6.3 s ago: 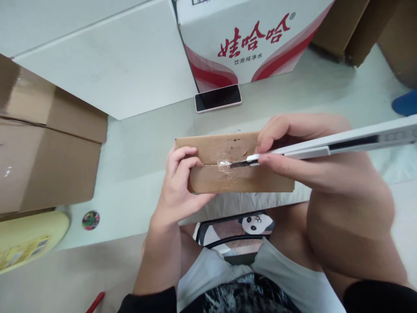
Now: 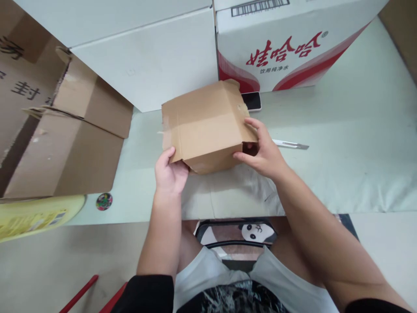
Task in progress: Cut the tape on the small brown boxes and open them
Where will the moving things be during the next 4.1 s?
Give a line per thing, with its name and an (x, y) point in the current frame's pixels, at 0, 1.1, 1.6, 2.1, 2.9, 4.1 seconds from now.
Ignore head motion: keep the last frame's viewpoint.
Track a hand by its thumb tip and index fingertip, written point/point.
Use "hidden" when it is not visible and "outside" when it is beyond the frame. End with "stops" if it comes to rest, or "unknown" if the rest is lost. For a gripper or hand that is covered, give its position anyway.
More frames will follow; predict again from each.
small brown cardboard box: (207, 127) (207, 140) (213, 161) (199, 148) (203, 120) (235, 91)
left hand: (174, 146)/(179, 140) (183, 156)/(185, 157) unknown
right hand: (231, 156)/(240, 118) (249, 135)/(247, 132) (273, 139)/(265, 139) (254, 139)/(257, 126) (269, 129)/(268, 122) (293, 118)/(289, 122)

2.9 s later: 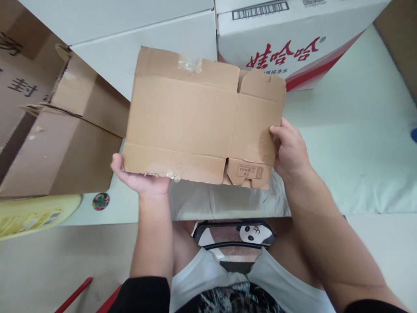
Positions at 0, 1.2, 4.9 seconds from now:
small brown cardboard box: (203, 120) (235, 92) hidden
left hand: (115, 152)/(145, 140) (146, 144)/(159, 142) (198, 186)/(187, 196)
right hand: (268, 130)/(267, 123) (292, 120)/(288, 124) unknown

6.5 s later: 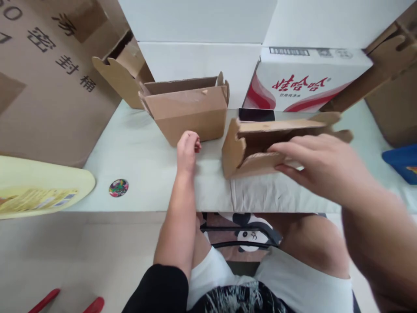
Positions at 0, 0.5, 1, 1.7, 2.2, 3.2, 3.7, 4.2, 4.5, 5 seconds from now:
small brown cardboard box: (277, 148) (290, 161) (277, 160) (278, 155) (277, 161) (259, 147) (274, 136) (255, 148) (262, 156) (264, 161)
left hand: (202, 137)/(201, 147) (249, 158)/(249, 141) (248, 147)/(249, 146) (248, 145)/(239, 140) (246, 153)/(249, 155) (233, 160)/(228, 144) (238, 146)/(239, 154) (231, 135)/(234, 144) (229, 138)/(232, 152) (235, 149)/(231, 159)

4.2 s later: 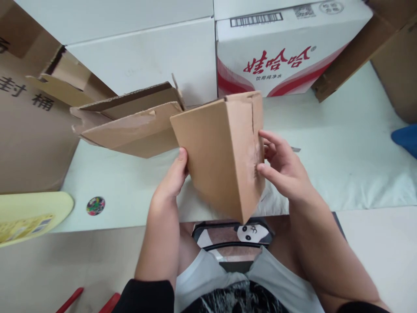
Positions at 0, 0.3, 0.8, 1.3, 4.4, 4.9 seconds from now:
small brown cardboard box: (223, 152) (227, 163) (234, 166) (232, 162) (233, 160) (234, 157)
left hand: (183, 146)/(204, 148) (189, 145)/(203, 157) (202, 155)/(201, 166) (201, 155)/(202, 150) unknown

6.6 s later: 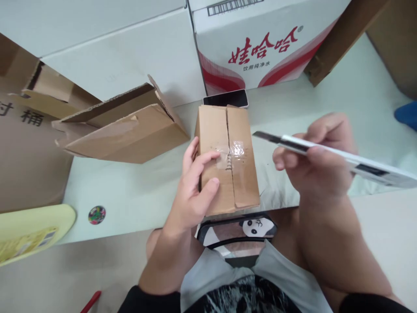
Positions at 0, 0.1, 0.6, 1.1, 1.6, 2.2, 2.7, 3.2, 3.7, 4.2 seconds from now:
white utility knife: (336, 158) (323, 167) (303, 175) (304, 189) (309, 187) (304, 189) (305, 192) (300, 191) stops
left hand: (221, 179)/(220, 157) (224, 180)/(223, 159) (225, 183)/(225, 161) (223, 182)/(227, 162) unknown
right hand: (305, 140)/(310, 144) (291, 145)/(281, 146) (251, 160)/(253, 158) (253, 168)/(256, 169) (257, 167)/(259, 166) (253, 168)/(256, 169) (253, 170)/(257, 169) (253, 170)/(256, 168) (250, 171)/(255, 169) (250, 170)/(251, 167)

